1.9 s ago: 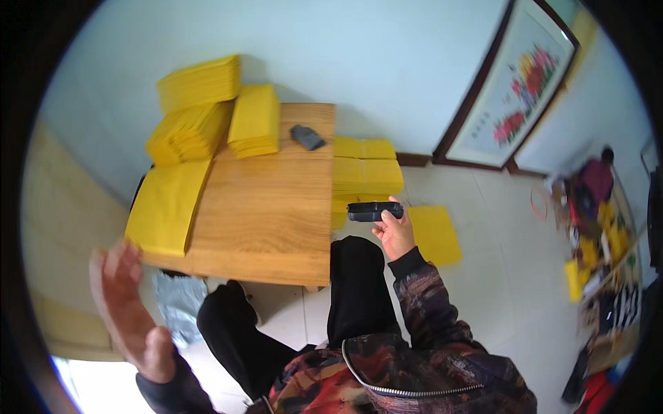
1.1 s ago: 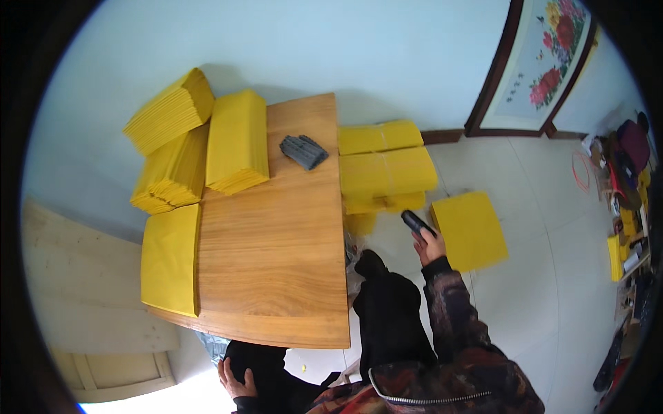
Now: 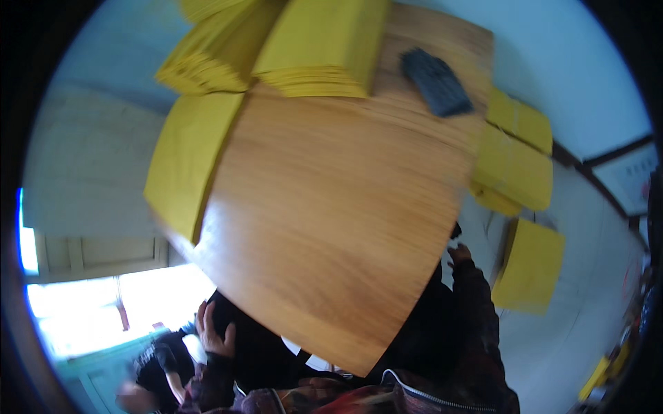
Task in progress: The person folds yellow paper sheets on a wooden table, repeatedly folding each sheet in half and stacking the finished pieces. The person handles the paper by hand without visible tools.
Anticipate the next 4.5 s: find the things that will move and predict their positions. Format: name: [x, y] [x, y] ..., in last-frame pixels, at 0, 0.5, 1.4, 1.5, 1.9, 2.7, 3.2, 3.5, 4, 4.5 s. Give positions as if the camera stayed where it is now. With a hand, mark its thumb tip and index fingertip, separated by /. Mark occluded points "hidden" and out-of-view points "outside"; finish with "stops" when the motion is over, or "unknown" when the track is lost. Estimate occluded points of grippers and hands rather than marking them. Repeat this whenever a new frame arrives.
bunch of yellow paper sheets: [190, 160] [190, 160] [190, 160] [190, 160] [190, 160] [174, 217] [186, 221] [189, 228] [191, 240] [198, 247]
left hand: [230, 329]/[210, 305] [229, 329]/[209, 308] [224, 360]/[205, 343] [225, 364]/[206, 347] [222, 373]/[203, 358] [160, 316]/[160, 306] [165, 304]/[168, 297] [167, 316]/[170, 309] [186, 346]/[185, 332] [197, 348]/[201, 344]
right hand: [447, 249]/[458, 243] [481, 234]/[478, 245] [436, 141]/[447, 126] [463, 156]/[468, 150] [239, 308]/[245, 299] [189, 312]/[182, 294] [193, 333]/[186, 322] [195, 335]/[191, 330] [197, 348]/[198, 341] [206, 360]/[207, 355]

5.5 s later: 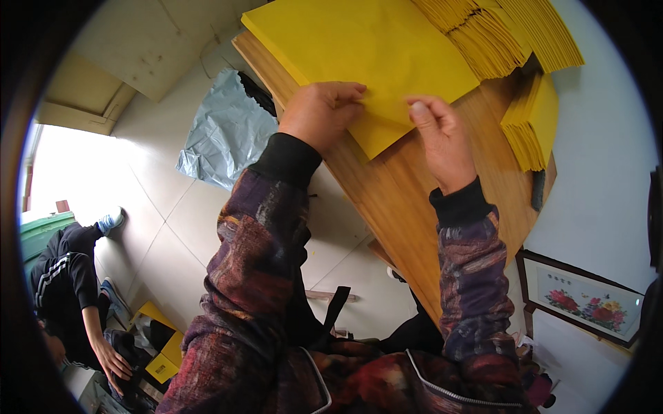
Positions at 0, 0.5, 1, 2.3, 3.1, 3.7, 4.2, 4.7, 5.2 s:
bunch of yellow paper sheets: [365, 57] [361, 56] [361, 53] [366, 53] [365, 55] [357, 55] [350, 51] [351, 48] [356, 49]
left hand: [356, 104]/[360, 96] [357, 102]/[360, 94] [352, 103]/[357, 102] [341, 106]/[342, 93] [324, 97]/[324, 90] [347, 100]/[347, 94] [346, 100]/[348, 96] [343, 104]/[349, 102] [343, 109]/[344, 103]
right hand: [406, 111]/[407, 112] [393, 147]/[391, 136] [388, 144]/[391, 141] [379, 150]/[380, 146] [525, 218]/[524, 220] [532, 206]/[534, 216] [385, 148]/[379, 137] [387, 143]/[391, 140] [391, 119]/[396, 124]

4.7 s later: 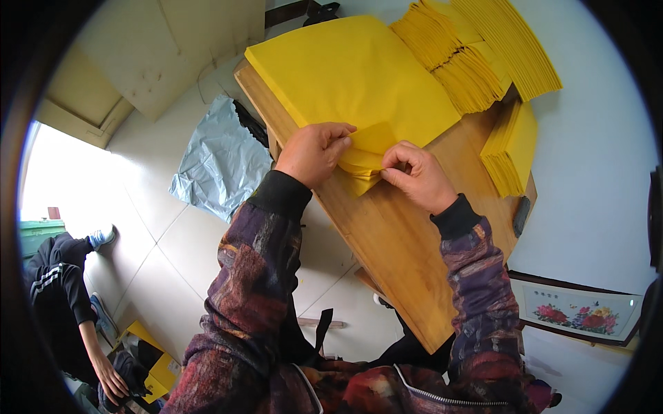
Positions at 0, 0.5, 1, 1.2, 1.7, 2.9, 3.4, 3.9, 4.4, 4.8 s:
right hand: [386, 173]/[389, 171] [390, 152]/[393, 156] [390, 181]/[390, 171] [387, 178]/[386, 174] [388, 172]/[393, 170] [387, 176]/[391, 171] [393, 158]/[396, 160] [387, 185]/[386, 175] [388, 176]/[391, 173] [385, 175]/[390, 175]

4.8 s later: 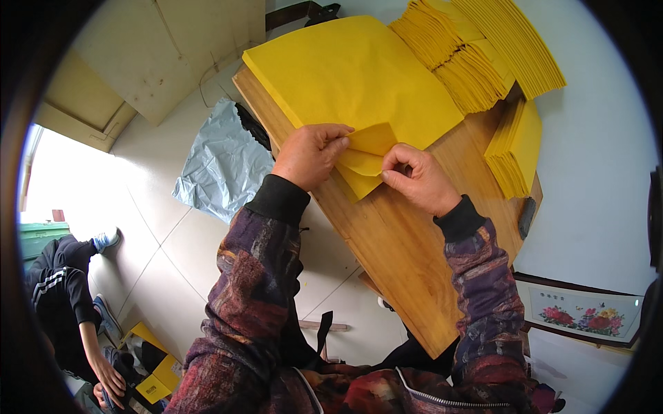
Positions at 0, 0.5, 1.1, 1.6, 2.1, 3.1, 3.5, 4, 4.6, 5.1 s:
bunch of yellow paper sheets: [354, 87] [355, 85] [354, 87] [354, 87] [354, 86] [354, 87] [372, 89] [362, 93] [354, 89] [351, 87]
left hand: [346, 139]/[349, 133] [350, 144]/[347, 132] [346, 143]/[344, 137] [346, 143]/[345, 136] [348, 147]/[347, 143] [346, 143]/[345, 137] [334, 142]/[332, 135] [334, 142]/[331, 138] [349, 138]/[346, 133] [351, 139]/[348, 132]
right hand: [384, 175]/[389, 175] [393, 138]/[397, 141] [386, 179]/[385, 174] [385, 177]/[390, 174] [388, 148]/[394, 152] [384, 182]/[390, 179] [485, 215]/[487, 223] [522, 219]/[522, 226] [385, 186]/[383, 176] [391, 176]/[394, 173]

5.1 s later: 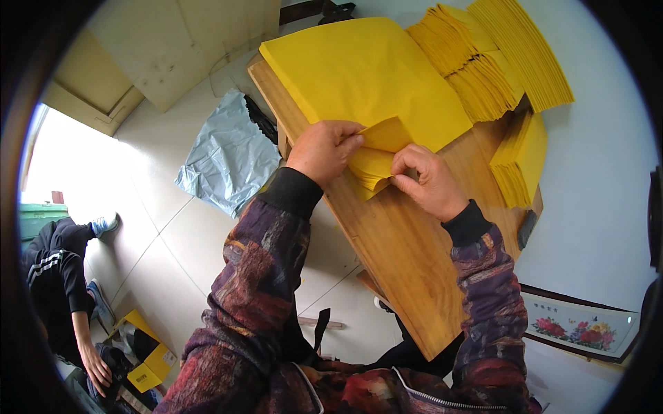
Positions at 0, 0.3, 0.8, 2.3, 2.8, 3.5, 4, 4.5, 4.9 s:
right hand: [399, 177]/[401, 174] [398, 174]/[403, 173] [410, 137]/[415, 136] [406, 141]/[411, 142] [398, 186]/[395, 176] [399, 177]/[402, 173] [402, 163]/[408, 164] [399, 186]/[400, 174] [394, 182]/[393, 173]

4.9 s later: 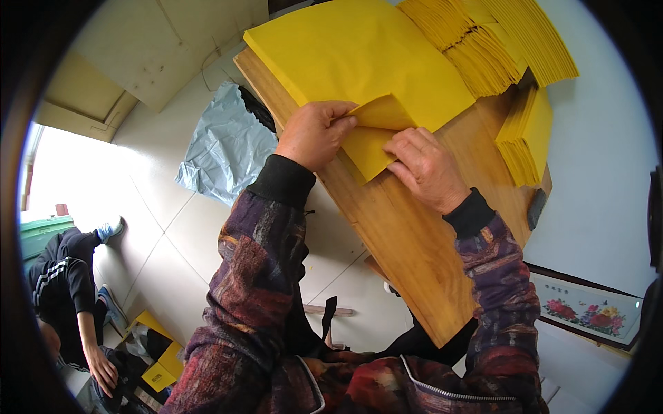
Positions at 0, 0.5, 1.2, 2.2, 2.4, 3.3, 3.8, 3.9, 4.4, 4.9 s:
right hand: [394, 162]/[393, 153] [395, 161]/[398, 159] [398, 156]/[403, 154] [394, 166]/[393, 157] [396, 160]/[394, 155] [397, 137]/[406, 140] [411, 124]/[416, 120] [401, 152]/[403, 143] [395, 158]/[398, 153] [398, 154]/[406, 152]

